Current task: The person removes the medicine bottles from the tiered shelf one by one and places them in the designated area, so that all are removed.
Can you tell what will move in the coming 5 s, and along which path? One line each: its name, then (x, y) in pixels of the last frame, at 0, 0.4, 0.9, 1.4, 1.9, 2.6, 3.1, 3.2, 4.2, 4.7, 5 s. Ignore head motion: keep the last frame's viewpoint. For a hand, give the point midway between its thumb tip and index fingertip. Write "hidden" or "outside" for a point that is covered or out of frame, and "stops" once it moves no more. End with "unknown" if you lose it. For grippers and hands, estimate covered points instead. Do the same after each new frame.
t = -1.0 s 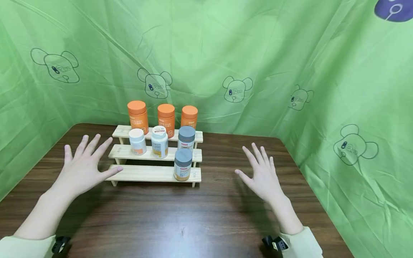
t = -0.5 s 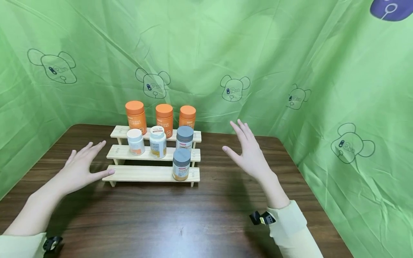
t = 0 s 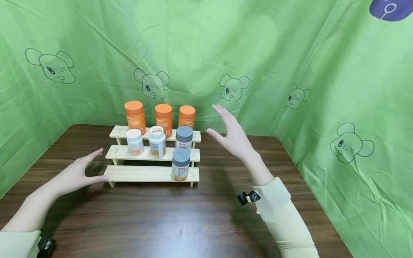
small orange medicine bottle: (187, 119) (187, 119) (187, 119) (187, 119) (186, 119) (187, 119) (193, 120) (196, 120) (219, 123) (225, 127) (227, 130)
left hand: (101, 163) (104, 168) (106, 171) stops
right hand: (209, 118) (199, 110) (189, 110) (185, 109) (185, 110) (185, 110) (192, 109) (195, 109) (220, 112) (226, 116) (228, 120)

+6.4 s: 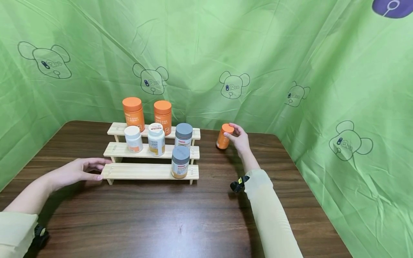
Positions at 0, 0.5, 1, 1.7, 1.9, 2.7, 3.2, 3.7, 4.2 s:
right hand: (226, 128) (225, 130) (224, 130) (226, 127) (227, 125) (228, 114) (223, 108) (210, 101) (193, 97)

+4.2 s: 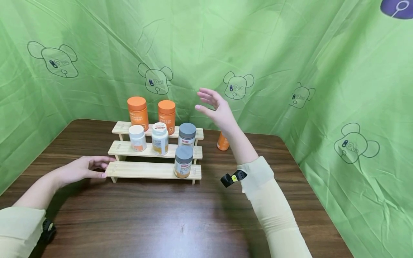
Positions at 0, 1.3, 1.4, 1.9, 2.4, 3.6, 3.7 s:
right hand: (197, 97) (169, 106) (168, 107) (166, 106) (166, 106) (168, 103) (168, 101)

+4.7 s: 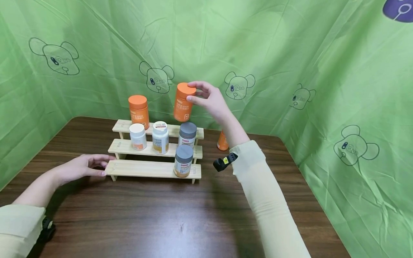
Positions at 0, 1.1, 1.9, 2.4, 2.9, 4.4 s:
medium orange medicine bottle: (185, 102) (208, 103) (229, 111) (238, 117) (244, 122) (246, 135)
right hand: (186, 90) (212, 91) (234, 101) (245, 107) (250, 113) (251, 128)

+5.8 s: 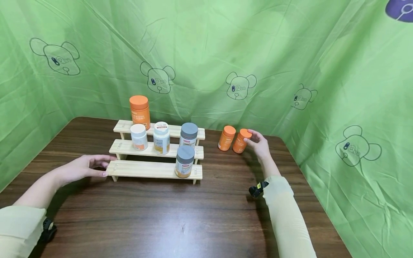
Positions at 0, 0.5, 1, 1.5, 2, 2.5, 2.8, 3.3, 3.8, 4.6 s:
right hand: (246, 134) (246, 134) (250, 131) (253, 128) (252, 122) (246, 116) (240, 112) (224, 107) (202, 102) (173, 95)

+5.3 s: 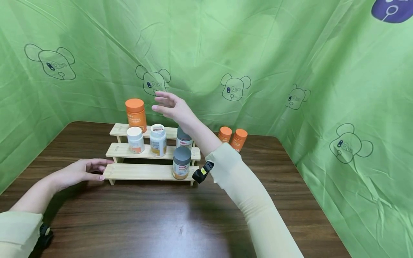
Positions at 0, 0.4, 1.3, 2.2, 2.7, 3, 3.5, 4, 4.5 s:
large orange medicine bottle: (136, 116) (136, 116) (136, 116) (137, 116) (137, 114) (139, 110) (144, 106) (155, 100) (166, 94)
right hand: (151, 99) (144, 99) (136, 102) (132, 103) (133, 100) (135, 97) (141, 92) (153, 85) (165, 79)

